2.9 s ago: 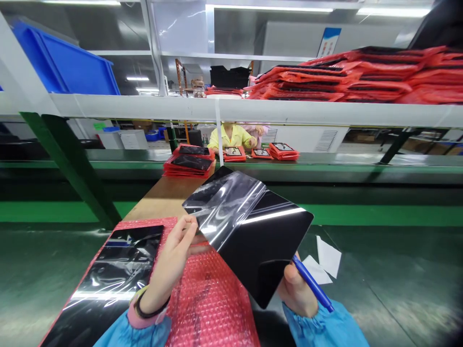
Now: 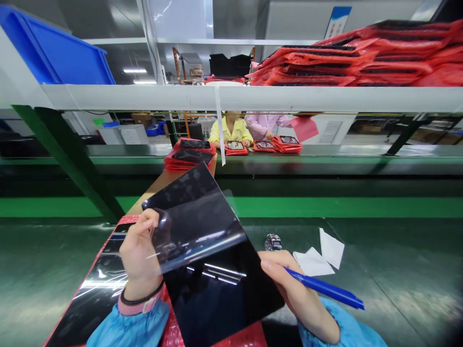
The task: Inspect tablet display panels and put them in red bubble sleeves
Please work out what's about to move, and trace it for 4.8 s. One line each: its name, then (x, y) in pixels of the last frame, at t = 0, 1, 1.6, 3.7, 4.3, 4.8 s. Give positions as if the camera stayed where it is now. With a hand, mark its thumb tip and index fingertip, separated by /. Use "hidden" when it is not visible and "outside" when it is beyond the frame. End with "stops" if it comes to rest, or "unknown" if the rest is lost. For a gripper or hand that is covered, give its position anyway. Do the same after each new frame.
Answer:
black tablet display panel with clear film: (206, 253) (215, 274) (224, 275) (255, 295) (239, 322) (240, 322)
blue pen: (322, 287) (273, 293) (312, 300) (351, 283) (333, 289) (324, 289)
right hand: (262, 260)/(253, 266) (241, 291)/(263, 227) (275, 277)/(284, 281) (305, 273)/(332, 294) (295, 291)/(316, 313) (290, 302)/(304, 312)

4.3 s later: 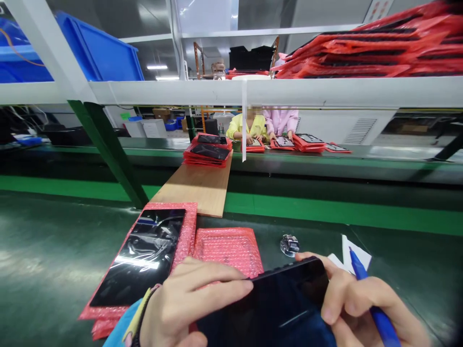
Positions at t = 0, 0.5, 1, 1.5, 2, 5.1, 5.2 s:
black tablet display panel with clear film: (268, 313) (265, 314) (268, 311) (269, 308) (270, 308) (259, 306) (260, 295)
blue pen: (373, 299) (358, 297) (357, 294) (354, 292) (357, 293) (337, 282) (341, 279)
left hand: (205, 345)/(252, 290) (226, 346)/(257, 278) (227, 333)/(256, 275) (226, 316)/(252, 274) (225, 317)/(251, 277) unknown
right hand: (325, 294)/(351, 320) (316, 305)/(334, 316) (313, 297)/(337, 309) (312, 293)/(332, 299) (314, 297)/(337, 299) (299, 262)/(310, 255) (299, 254)/(308, 246)

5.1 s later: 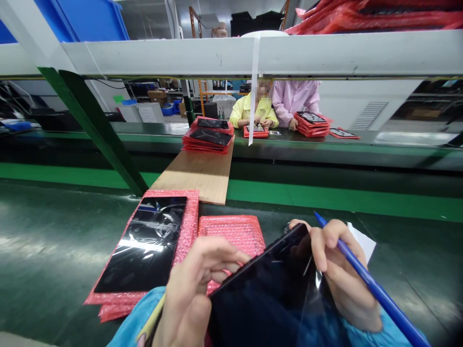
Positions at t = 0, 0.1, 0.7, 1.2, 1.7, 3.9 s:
black tablet display panel with clear film: (275, 304) (279, 296) (286, 288) (284, 280) (279, 280) (332, 324)
blue pen: (370, 282) (375, 279) (381, 263) (348, 236) (347, 232) outside
right hand: (322, 258)/(334, 249) (321, 249)/(330, 238) (325, 234)/(336, 228) (307, 228)/(317, 219) (307, 220)/(317, 216) (390, 288)/(454, 315)

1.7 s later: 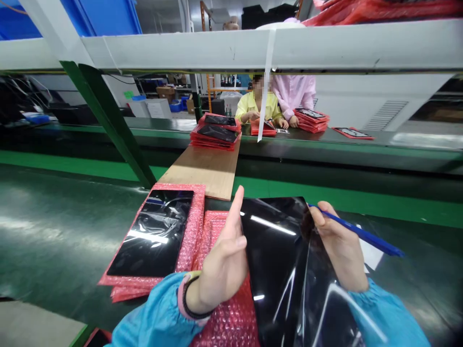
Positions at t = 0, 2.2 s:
black tablet display panel with clear film: (286, 275) (343, 315)
blue pen: (358, 232) outside
left hand: (245, 235)/(242, 189) (240, 287)/(219, 216)
right hand: (316, 218)/(327, 215) (404, 288)/outside

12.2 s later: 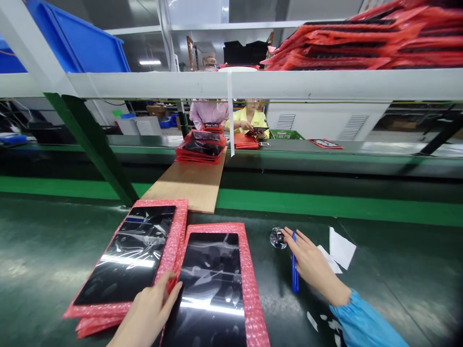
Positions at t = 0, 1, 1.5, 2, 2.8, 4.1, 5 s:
black tablet display panel with clear film: (208, 287) (208, 287) (206, 293) (206, 288) (137, 245) (139, 237) (139, 237)
red bubble sleeve: (213, 287) (213, 287) (210, 291) (210, 286) (140, 251) (141, 244) (141, 244)
blue pen: (294, 262) (288, 255) (259, 304) (263, 299) (275, 292) stops
round chrome stamp: (278, 238) (278, 238) (278, 238) (278, 238) (278, 238) (244, 252) (246, 269)
left hand: (178, 283)/(178, 282) (187, 293)/(178, 289) (190, 279)/(187, 268) (194, 270)/(194, 245) (141, 220)/(137, 207) (250, 269)/(254, 243) (255, 302)/(257, 246)
right hand: (297, 255)/(278, 236) (275, 242)/(277, 232) (243, 295)/(238, 284) (248, 291)/(242, 278) (282, 245)/(280, 230) (259, 249)/(252, 258) (262, 274)/(249, 265)

